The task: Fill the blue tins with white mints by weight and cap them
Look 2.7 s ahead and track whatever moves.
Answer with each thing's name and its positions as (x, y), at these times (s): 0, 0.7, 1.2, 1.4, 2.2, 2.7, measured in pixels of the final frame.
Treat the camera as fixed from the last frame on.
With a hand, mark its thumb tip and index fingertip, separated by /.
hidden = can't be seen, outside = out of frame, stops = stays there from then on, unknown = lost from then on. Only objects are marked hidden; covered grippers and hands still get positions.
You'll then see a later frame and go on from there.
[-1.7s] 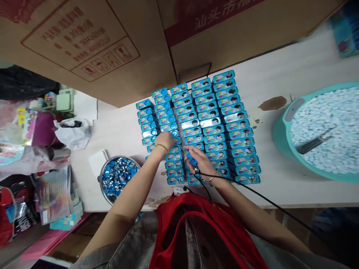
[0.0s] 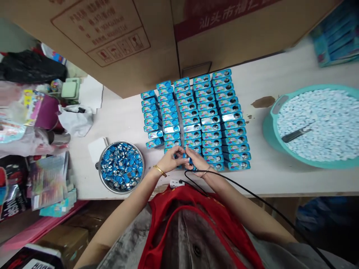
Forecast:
handful of blue caps: (190, 161) (194, 168) (194, 157) (188, 156) (190, 165) (184, 168)
round blue cap: (185, 155) (178, 147) (175, 142) stops
left hand: (190, 159)/(184, 155) (174, 141)/(174, 139) (177, 142)/(172, 142) (178, 144)/(175, 142) (177, 150)/(173, 150) (184, 167)/(180, 160)
right hand: (185, 146)/(184, 153) (188, 156)/(186, 154) (190, 146)/(188, 143) (187, 153)/(184, 148) (189, 159)/(190, 155) (185, 161)/(188, 149)

